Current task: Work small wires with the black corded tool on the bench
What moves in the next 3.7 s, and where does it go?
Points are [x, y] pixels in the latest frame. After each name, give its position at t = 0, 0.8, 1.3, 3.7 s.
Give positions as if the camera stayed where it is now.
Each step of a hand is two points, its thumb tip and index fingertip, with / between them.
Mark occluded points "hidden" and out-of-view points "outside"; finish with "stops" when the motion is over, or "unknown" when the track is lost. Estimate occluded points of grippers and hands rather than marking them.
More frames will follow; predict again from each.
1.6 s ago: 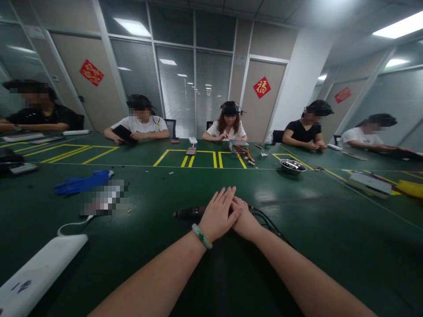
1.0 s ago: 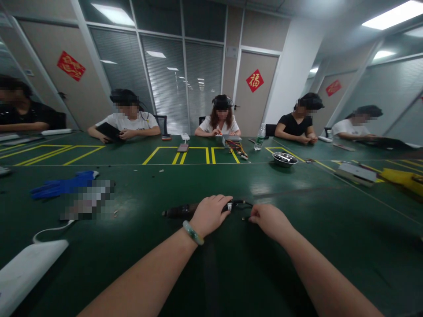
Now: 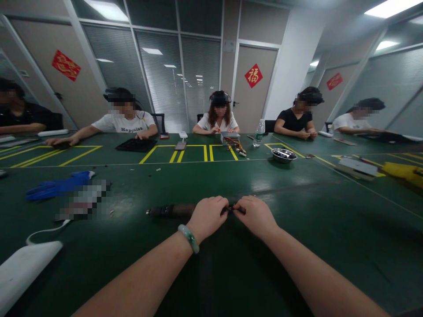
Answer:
black corded electric screwdriver: [186, 211] [185, 211] [185, 210] [337, 206]
left hand: [227, 212]/[226, 210] [227, 212]/[226, 210] [226, 211]/[226, 209] [231, 224]/[231, 203]
right hand: [238, 210]/[237, 211] [235, 211]/[235, 211] [233, 209]/[231, 208] [332, 204]/[338, 203]

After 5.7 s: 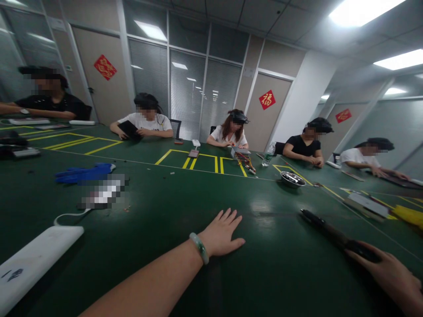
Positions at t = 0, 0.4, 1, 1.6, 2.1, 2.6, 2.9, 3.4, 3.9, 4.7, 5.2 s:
black corded electric screwdriver: [337, 238] [245, 221] [204, 218] [202, 220] [212, 217] [213, 218] [212, 217] [210, 218] [210, 219] [209, 218] [205, 218]
left hand: [245, 242]/[244, 217] [251, 237]/[251, 206] [240, 217]/[241, 207] [238, 227]/[239, 221] [238, 227]/[240, 221] [240, 225]/[240, 223] stops
right hand: [352, 250]/[351, 239] [253, 229]/[251, 216] [243, 231]/[243, 216] [261, 211]/[259, 211] [252, 225]/[249, 222] [248, 225]/[246, 224] stops

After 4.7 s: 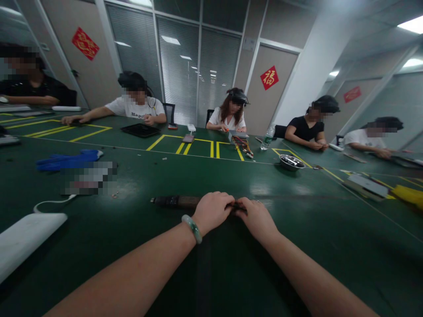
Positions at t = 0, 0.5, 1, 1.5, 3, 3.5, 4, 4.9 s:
black corded electric screwdriver: [192, 203] [188, 202] [188, 203] [188, 202] [322, 210] [322, 210] [322, 210] [318, 206]
left hand: [232, 207]/[233, 207] [232, 207]/[232, 204] [232, 208]/[230, 203] [230, 207]/[230, 201] [235, 218]/[232, 198] [230, 227]/[238, 212] unknown

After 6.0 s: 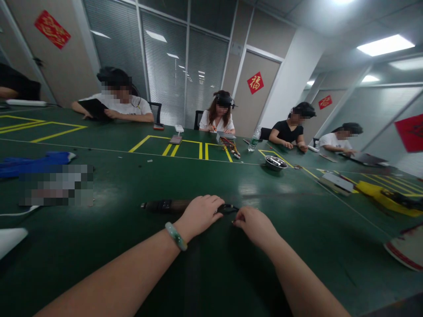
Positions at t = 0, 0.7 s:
left hand: [223, 215]/[225, 206] [216, 215]/[216, 210]
right hand: [237, 224]/[239, 223] [232, 220]/[232, 215]

